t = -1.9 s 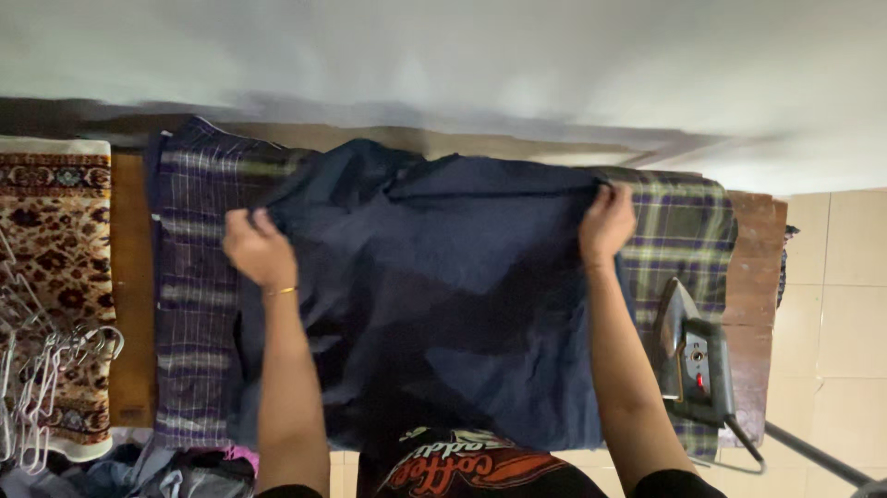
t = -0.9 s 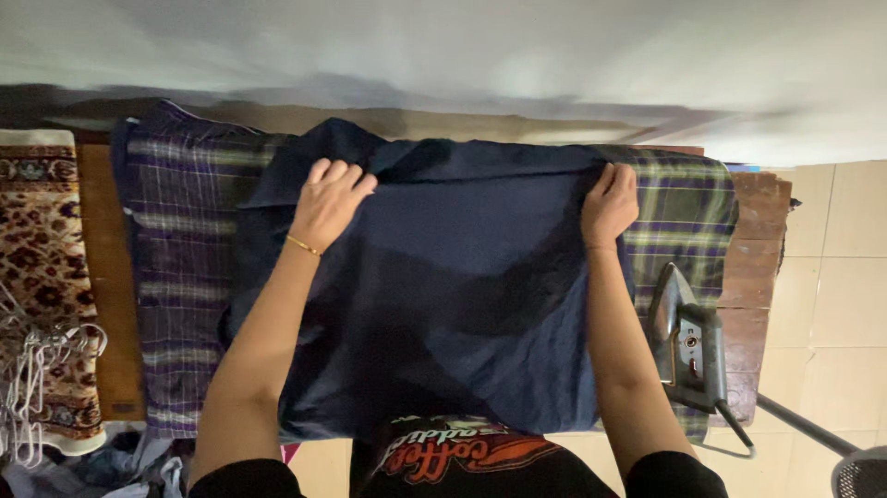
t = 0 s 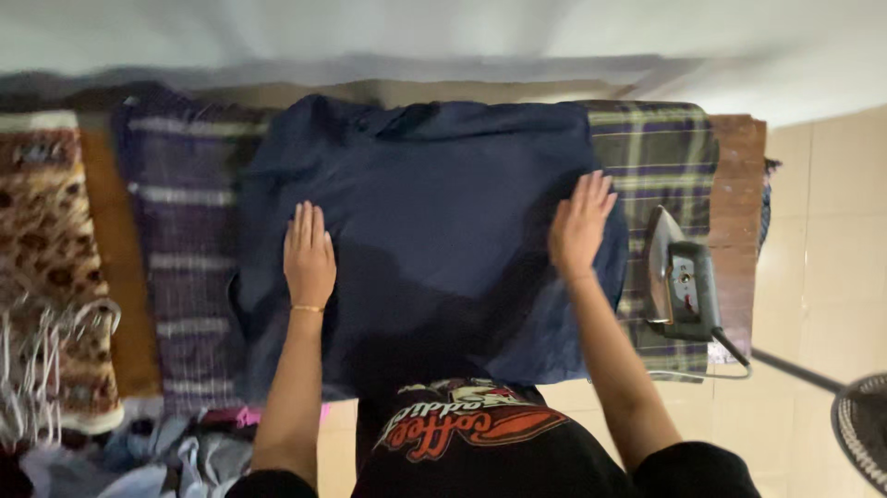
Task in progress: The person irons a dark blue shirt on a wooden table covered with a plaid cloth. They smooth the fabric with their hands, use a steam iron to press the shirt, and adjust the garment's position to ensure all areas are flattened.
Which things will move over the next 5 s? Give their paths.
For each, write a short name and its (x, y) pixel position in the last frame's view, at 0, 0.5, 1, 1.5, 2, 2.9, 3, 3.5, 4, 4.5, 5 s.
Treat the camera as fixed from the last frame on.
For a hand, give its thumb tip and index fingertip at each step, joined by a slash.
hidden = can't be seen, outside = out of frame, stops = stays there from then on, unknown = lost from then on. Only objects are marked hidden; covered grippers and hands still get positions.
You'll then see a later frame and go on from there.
steam iron: (681, 279) (681, 279) (681, 279) (681, 279) (681, 279) (681, 279) (681, 279) (660, 276) (535, 313) (519, 314) (536, 312)
left hand: (326, 232)/(317, 207) (255, 225)/(251, 232) (292, 224)/(275, 213) (552, 335)/(561, 299) (609, 370)/(627, 341) (540, 314)/(540, 281) (522, 315)/(519, 282) (431, 306)/(407, 282) (437, 305)/(419, 274) (427, 302)/(408, 271) (455, 290)/(446, 258)
right hand: (557, 207)/(578, 179) (549, 262)/(563, 238) (579, 297)/(587, 281) (626, 272)/(643, 272) (609, 220)/(621, 211) (570, 309)/(581, 277) (584, 303)/(592, 275) (653, 256)/(677, 256) (513, 296)/(537, 291) (510, 294)/(533, 302) (528, 297)/(550, 305)

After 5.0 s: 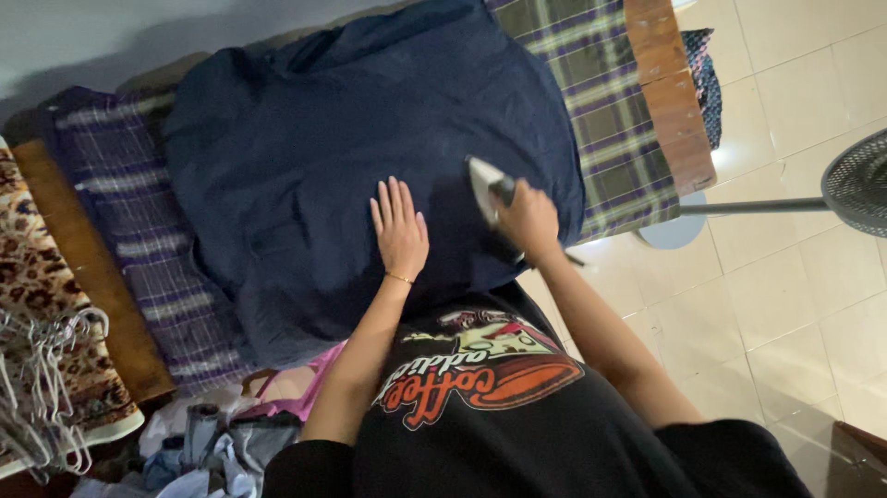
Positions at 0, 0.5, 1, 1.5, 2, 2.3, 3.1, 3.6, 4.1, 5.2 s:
steam iron: (506, 208) (535, 151) (527, 158) (526, 146) (568, 126) (580, 135) (594, 68) (595, 141) (556, 36) (554, 23)
left hand: (420, 214)/(399, 184) (457, 185)/(441, 153) (464, 185)/(447, 153) (457, 188)/(443, 156) (456, 186)/(443, 155) (454, 188)/(441, 157) (466, 178)/(454, 147) (464, 163)/(447, 135) (461, 156)/(439, 129) (460, 152)/(439, 125)
right hand: (494, 195)/(518, 197) (514, 144)/(539, 146) (505, 150)/(527, 149) (504, 142)/(527, 139) (543, 111)/(569, 107) (560, 125)/(588, 115) (564, 81)/(582, 58) (580, 157)/(575, 147) (531, 66)/(542, 47) (529, 51)/(542, 26)

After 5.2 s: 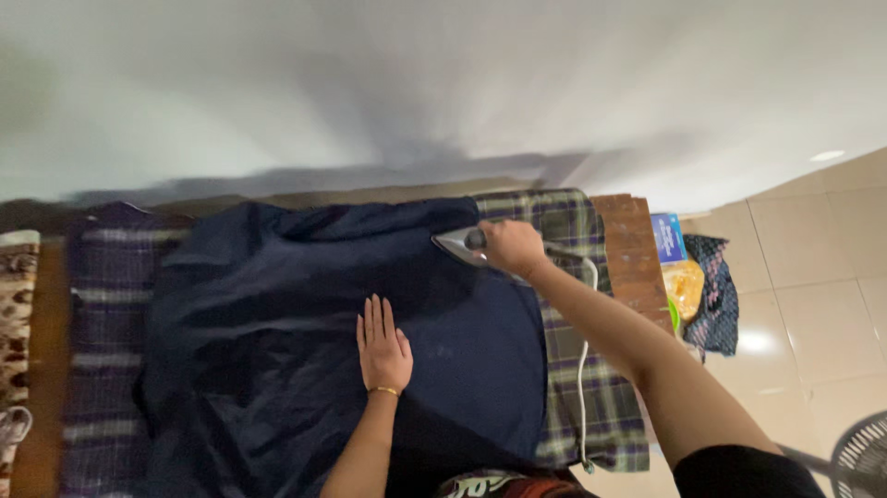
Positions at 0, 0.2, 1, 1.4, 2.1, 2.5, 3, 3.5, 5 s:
steam iron: (488, 248) (487, 275) (482, 251) (480, 268) (476, 246) (488, 288) (484, 270) (478, 294) (446, 315)
left hand: (398, 328)/(383, 299) (396, 322)/(381, 293) (388, 327)/(374, 298) (389, 328)/(373, 298) (383, 329)/(367, 299) (387, 335)/(371, 304) (388, 335)/(372, 305) (389, 335)/(372, 304) (338, 355)/(325, 319)
right hand: (473, 256)/(488, 238) (474, 285)/(484, 266) (468, 250)/(483, 237) (468, 279)/(482, 259) (466, 251)/(482, 236) (473, 296)/(488, 278) (469, 276)/(487, 258) (462, 300)/(472, 277) (431, 324)/(444, 304)

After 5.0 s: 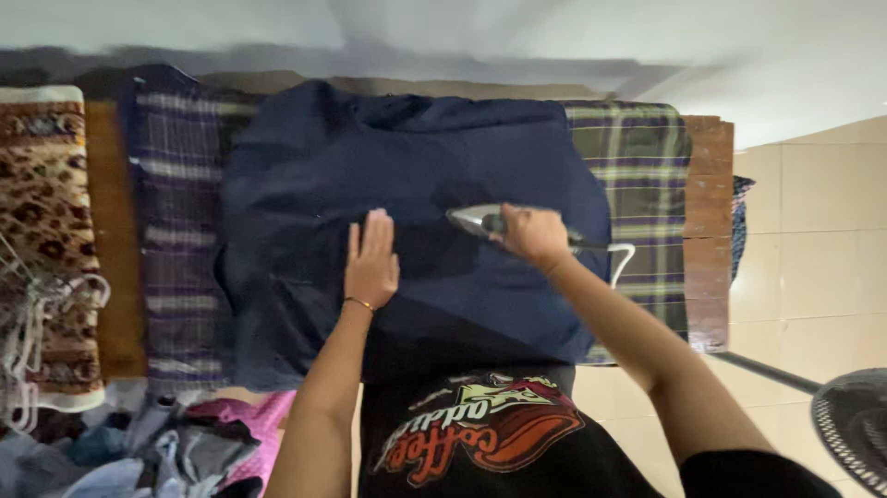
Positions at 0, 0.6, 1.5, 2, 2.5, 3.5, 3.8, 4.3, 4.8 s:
steam iron: (506, 227) (503, 179) (484, 220) (496, 166) (512, 243) (557, 159) (553, 183) (598, 184) (552, 250)
left hand: (392, 254)/(382, 216) (404, 250)/(400, 208) (398, 249)/(394, 207) (402, 247)/(399, 205) (399, 241)/(395, 201) (412, 241)/(411, 201) stops
right hand: (490, 234)/(505, 215) (488, 180)/(507, 166) (470, 224)/(485, 207) (481, 161)/(504, 152) (504, 236)/(525, 230) (542, 153)/(572, 147) (538, 179)/(562, 175) (585, 177)/(614, 179) (536, 256)/(558, 249)

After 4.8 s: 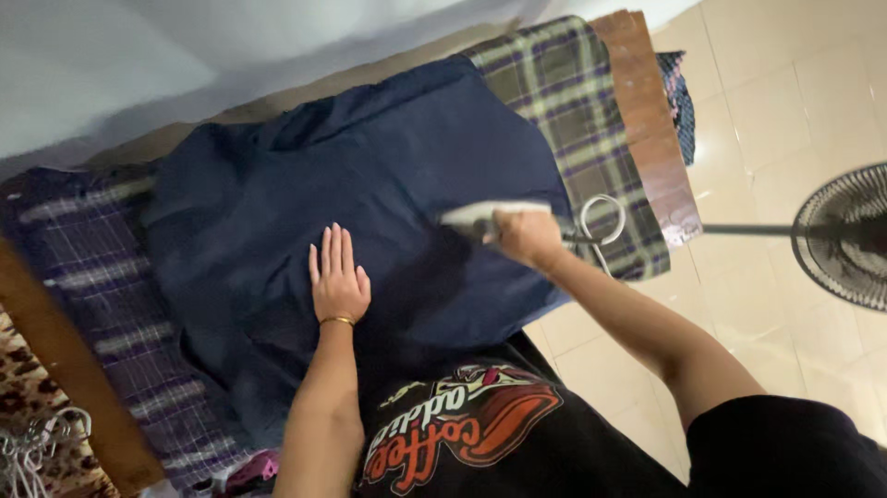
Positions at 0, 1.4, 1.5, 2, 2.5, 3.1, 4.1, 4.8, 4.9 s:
steam iron: (499, 224) (546, 203) (525, 214) (429, 234) (383, 191) (417, 185) (433, 159) (456, 249) (468, 252)
left hand: (359, 267)/(342, 229) (417, 287)/(397, 257) (408, 288)/(384, 260) (338, 295)/(301, 277) (327, 288)/(292, 269) (330, 286)/(308, 258) (329, 283)/(306, 254) stops
right hand: (486, 235)/(505, 220) (530, 203)/(548, 189) (508, 221)/(519, 202) (416, 244)/(427, 228) (373, 204)/(387, 185) (406, 193)/(417, 172) (419, 165)/(436, 143) (448, 254)/(454, 241) (456, 256)/(469, 241)

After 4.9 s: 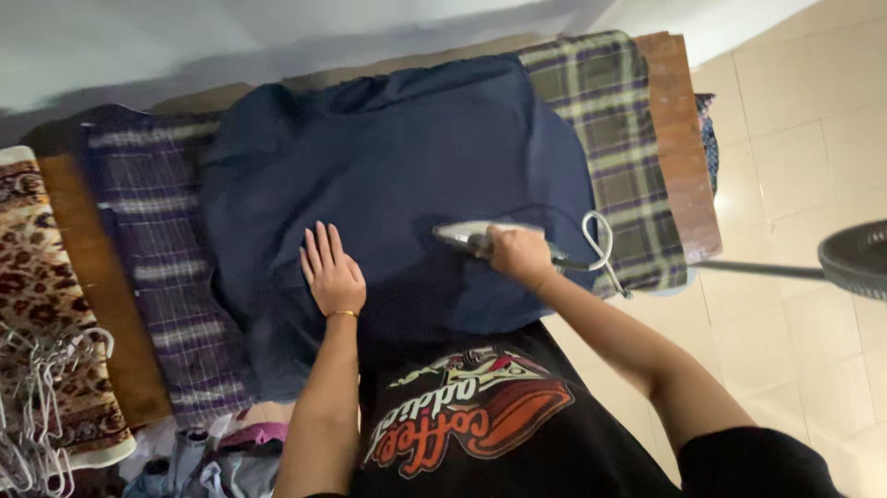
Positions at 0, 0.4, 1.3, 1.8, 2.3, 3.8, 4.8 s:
dark blue shirt: (395, 219) (395, 219) (395, 219) (395, 219) (395, 219) (416, 221) (430, 203)
steam iron: (492, 243) (558, 240) (553, 114) (556, 183) (592, 202) (589, 168) (586, 125)
left hand: (348, 253)/(331, 224) (428, 258)/(421, 225) (427, 274)/(417, 238) (423, 247)/(417, 217) (536, 131)/(545, 119) (522, 94)/(520, 95) (503, 176)/(491, 146)
right hand: (479, 246)/(494, 233) (538, 240)/(558, 228) (536, 111)/(563, 96) (540, 185)/(559, 172) (587, 197)/(605, 198) (579, 165)/(599, 160) (573, 117)/(598, 111)

